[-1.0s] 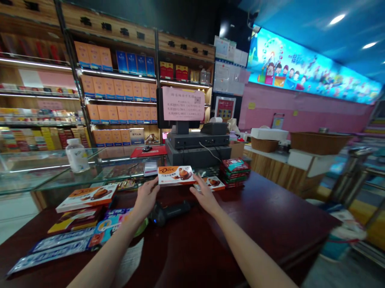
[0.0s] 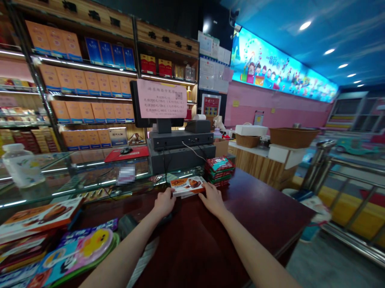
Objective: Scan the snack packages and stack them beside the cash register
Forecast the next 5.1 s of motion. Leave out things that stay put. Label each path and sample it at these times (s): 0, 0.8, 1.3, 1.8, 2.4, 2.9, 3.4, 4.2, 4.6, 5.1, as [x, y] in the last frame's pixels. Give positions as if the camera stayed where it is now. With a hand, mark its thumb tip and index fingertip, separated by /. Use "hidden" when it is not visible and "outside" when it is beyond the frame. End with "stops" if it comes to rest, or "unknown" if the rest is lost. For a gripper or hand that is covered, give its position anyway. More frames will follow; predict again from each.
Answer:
white and orange Dove chocolate box: [37, 218] [37, 218] [37, 218] [37, 218] [37, 218] [37, 218] [37, 218] [47, 218] [44, 221] [55, 208]
right hand: [201, 194]/[200, 186] [210, 194]/[203, 184] [211, 193]/[205, 185] [211, 193]/[206, 184] [198, 193]/[190, 185] [167, 196]/[161, 189] [122, 201]/[121, 196] [64, 227]/[62, 212] [55, 231]/[52, 217] [71, 222]/[70, 202]

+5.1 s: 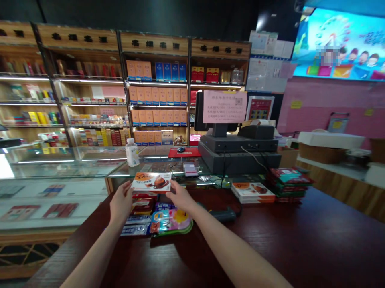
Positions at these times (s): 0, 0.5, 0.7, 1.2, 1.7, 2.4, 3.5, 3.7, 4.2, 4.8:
white and orange Dove chocolate box: [152, 182] [179, 178] [188, 179] [198, 182] [195, 187] [187, 189] stops
black handheld barcode scanner: [218, 215] [218, 215] [218, 215] [218, 215] [218, 215] [218, 215] [212, 207] [213, 206] [214, 208] [211, 215]
left hand: [131, 187]/[130, 182] [162, 183]/[159, 177] [174, 183]/[171, 176] [190, 186]/[181, 177] [193, 191]/[186, 180] [185, 194]/[186, 182] [179, 194]/[178, 181] [180, 195]/[178, 181] [181, 196]/[181, 182] [181, 195]/[183, 183]
right hand: [167, 194]/[164, 180] [199, 194]/[196, 178] [208, 194]/[207, 179] [225, 188]/[223, 181] [221, 191]/[215, 187] [221, 210]/[215, 196] [223, 216]/[214, 193] [224, 215]/[215, 190] [225, 218]/[216, 191] [225, 223]/[212, 198]

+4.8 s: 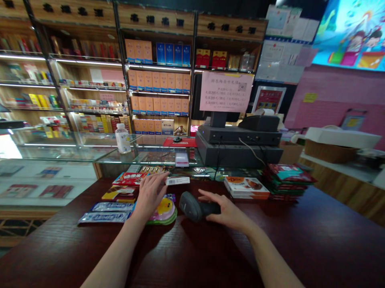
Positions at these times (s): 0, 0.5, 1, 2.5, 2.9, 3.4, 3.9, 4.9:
white and orange Dove chocolate box: [176, 181] [176, 182] [174, 180] [188, 171] [191, 172] [206, 171] [232, 180] [244, 184]
left hand: [165, 186]/[168, 173] [166, 186]/[170, 178] [165, 184]/[168, 177] [172, 179]/[165, 172] [174, 180]/[172, 174] [190, 185]/[189, 173] [215, 191]/[215, 180] [228, 197]/[227, 183]
right hand: [208, 218]/[198, 191] [203, 222]/[193, 197] [204, 205]/[200, 189] [208, 195]/[208, 178] [211, 194]/[212, 176] [222, 187]/[225, 173] unknown

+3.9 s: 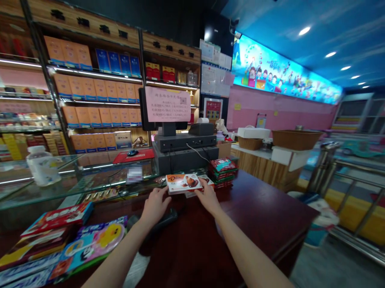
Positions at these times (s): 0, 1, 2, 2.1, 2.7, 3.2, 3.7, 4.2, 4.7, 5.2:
white and orange Dove chocolate box: [184, 182] [194, 183] [197, 179] stops
left hand: [168, 198]/[168, 187] [181, 200]/[180, 186] [187, 200]/[186, 185] [187, 200]/[186, 185] [175, 197]/[177, 185] [149, 200]/[157, 192] [102, 211]/[112, 203] [50, 221]/[60, 213] [22, 228]/[26, 225] [21, 230]/[23, 227]

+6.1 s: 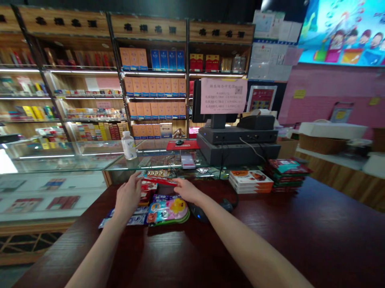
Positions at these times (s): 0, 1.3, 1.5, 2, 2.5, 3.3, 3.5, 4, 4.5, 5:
black handheld barcode scanner: [203, 212] [203, 212] [203, 212] [203, 212] [203, 212] [203, 212] [209, 208] [207, 207] [209, 193] [207, 193]
flat red snack package: [159, 181] [200, 185] [198, 183] [197, 182] [198, 179] [185, 180] [183, 180] stops
left hand: [141, 181]/[141, 173] [189, 183]/[191, 179] [186, 182]/[186, 179] [186, 182]/[182, 177] [187, 190]/[186, 169] [173, 189]/[178, 171] [171, 189]/[175, 172] [168, 191]/[171, 174] [168, 191]/[173, 174] [170, 190]/[175, 175]
right hand: [175, 190]/[170, 181] [219, 187]/[215, 180] [219, 185]/[216, 176] [216, 186]/[213, 178] [216, 184]/[215, 178] [215, 195]/[211, 183] [218, 216]/[208, 191] [218, 216]/[206, 194] [218, 203]/[209, 181] [217, 203]/[209, 180]

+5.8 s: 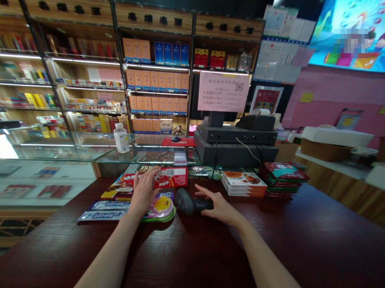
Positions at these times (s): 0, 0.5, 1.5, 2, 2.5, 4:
flat red snack package: [168, 178] [171, 176] [187, 182] [188, 182] [198, 173] [244, 178]
left hand: [157, 186]/[160, 171] [158, 185]/[159, 170] [173, 188]/[177, 169] [175, 183]/[173, 172] [186, 180]/[184, 168] [230, 192]/[231, 180]
right hand: [204, 213]/[196, 185] [201, 222]/[193, 195] [201, 188]/[201, 174] [202, 187]/[202, 175] [214, 178]/[214, 169] [259, 190]/[261, 181]

